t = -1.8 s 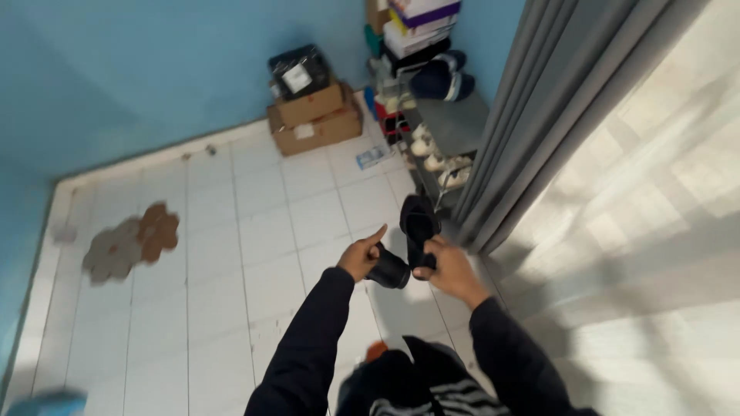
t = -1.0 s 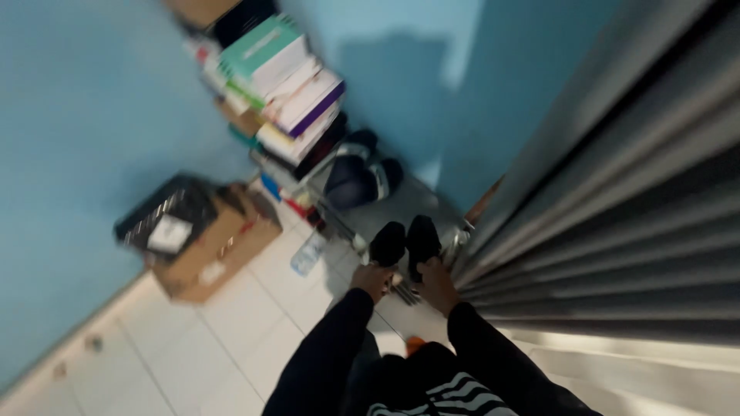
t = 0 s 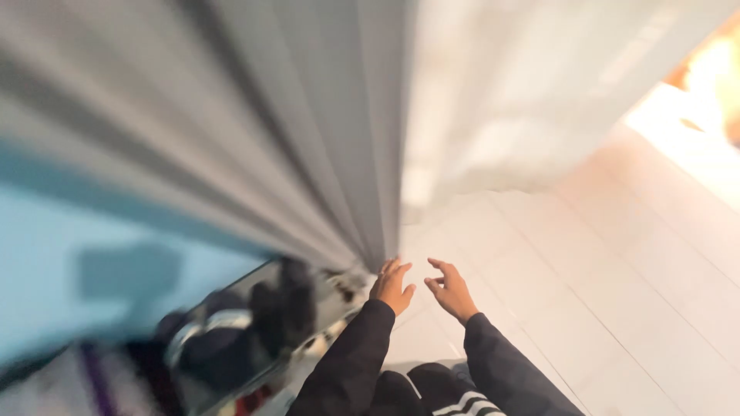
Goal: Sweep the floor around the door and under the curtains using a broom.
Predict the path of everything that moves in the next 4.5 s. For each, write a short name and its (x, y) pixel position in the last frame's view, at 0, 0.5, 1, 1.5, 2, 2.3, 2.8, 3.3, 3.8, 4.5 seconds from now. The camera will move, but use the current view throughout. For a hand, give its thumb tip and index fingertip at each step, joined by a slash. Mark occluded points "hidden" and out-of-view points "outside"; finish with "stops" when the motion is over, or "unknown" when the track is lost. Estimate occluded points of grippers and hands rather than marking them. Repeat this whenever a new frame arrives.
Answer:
orange broom with metal handle: hidden (702, 23) (702, 23) (702, 23) (702, 23) (702, 23) (702, 23) outside outside outside
left hand: (413, 287)/(410, 264) (642, 270)/(646, 249) outside outside outside outside outside outside outside outside
right hand: (427, 279)/(430, 259) (709, 258)/(708, 246) outside outside outside outside outside outside outside outside

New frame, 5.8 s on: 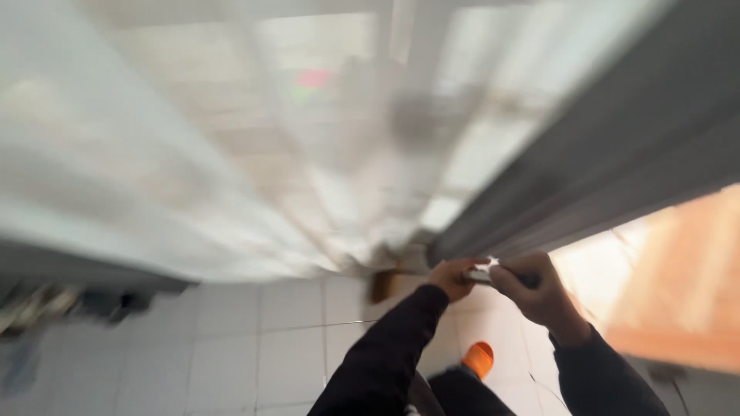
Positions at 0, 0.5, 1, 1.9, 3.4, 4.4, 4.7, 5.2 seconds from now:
orange broom with metal handle: (445, 275) (495, 298) (606, 253) (692, 239) outside (628, 263) (708, 389) outside
left hand: (474, 280)/(483, 261) (551, 292)/(558, 289) (656, 261)/(642, 260) (733, 249)/(735, 243) outside (663, 292)/(657, 285) outside outside
right hand: (493, 265)/(488, 278) (735, 279)/(713, 292) (686, 267)/(704, 281) outside outside outside outside outside

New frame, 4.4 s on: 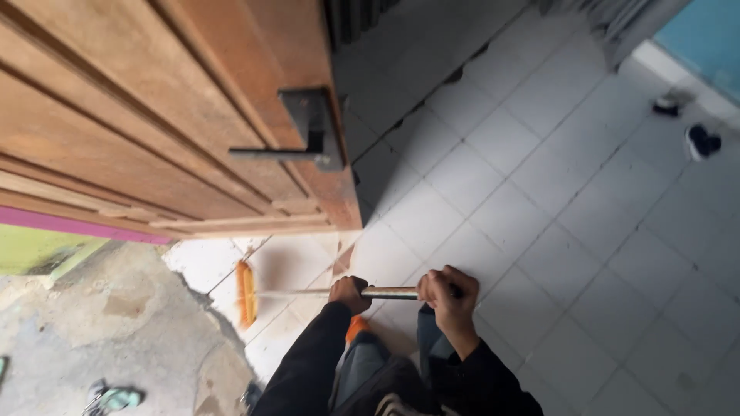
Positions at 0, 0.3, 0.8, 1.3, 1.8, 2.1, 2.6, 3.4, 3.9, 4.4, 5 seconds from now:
orange broom with metal handle: (338, 292) (462, 220) (500, 74) outside outside outside (149, 18) outside outside (314, 34) (375, 36)
left hand: (375, 290)/(368, 292) (484, 219)/(475, 222) (499, 80)/(492, 96) (394, 21)/(386, 30) outside outside/(236, 9) (188, 35)/(192, 49) (277, 2)/(277, 18) (356, 0)/(352, 1) (316, 57)/(317, 60) (373, 37)/(373, 42)
right hand: (438, 267)/(447, 292) (631, 126)/(643, 162) (618, 4)/(625, 26) outside outside outside outside outside outside outside outside

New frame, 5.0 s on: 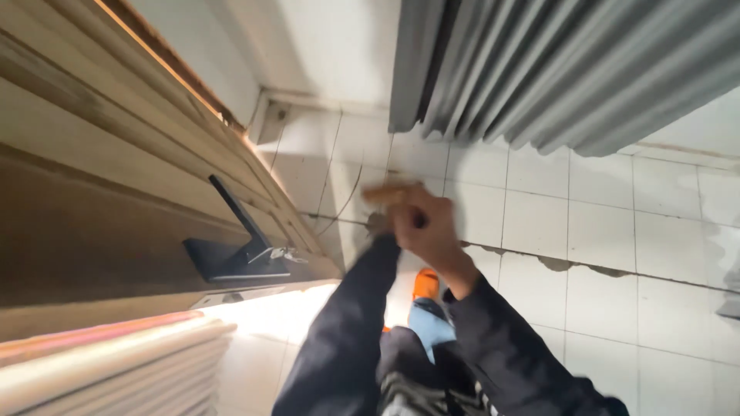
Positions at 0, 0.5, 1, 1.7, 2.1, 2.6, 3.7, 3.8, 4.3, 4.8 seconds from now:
orange broom with metal handle: (402, 208) (444, 260) (541, 365) outside outside outside (150, 335) (118, 307) (71, 276) (5, 248)
left hand: (429, 192)/(430, 194) (487, 266)/(479, 259) (571, 317)/(550, 302) (526, 353)/(517, 350) (433, 384)/(427, 366) outside (202, 297)/(201, 306) (173, 278)/(170, 286) (148, 234)/(150, 245) (101, 214)/(94, 221)
right hand: (395, 192)/(402, 204) (459, 265)/(467, 283) outside outside outside outside (134, 393)/(152, 391) (127, 351)/(140, 348) outside outside

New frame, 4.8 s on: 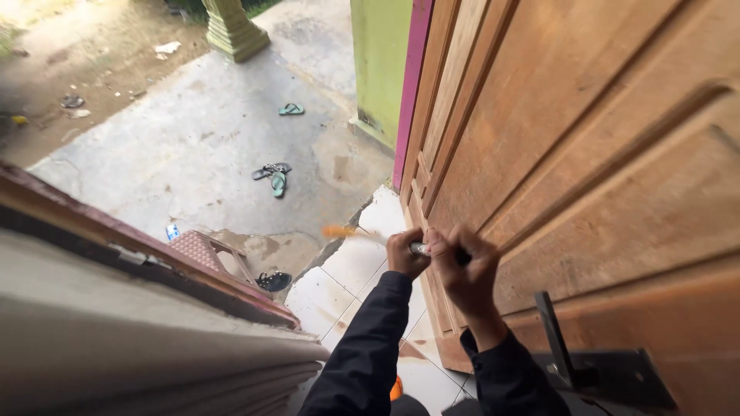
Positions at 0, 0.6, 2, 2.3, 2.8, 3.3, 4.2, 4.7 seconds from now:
orange broom with metal handle: (395, 244) (511, 382) outside outside (283, 363) (246, 335) (308, 316) outside
wooden door with black handle: (578, 185) (578, 185) (470, 224) (407, 207) (304, 148) (281, 133) (290, 153) (290, 153)
left hand: (433, 243)/(420, 244) (540, 365)/(531, 357) outside outside/(392, 412) (278, 332)/(274, 330) (241, 309)/(212, 309) (318, 286)/(310, 282) (641, 398)/(636, 389)
right hand: (434, 239)/(439, 255) outside/(708, 415) outside/(504, 351) (398, 380)/(398, 338) (253, 296)/(245, 272) (201, 264)/(198, 234) (316, 262)/(290, 231) outside

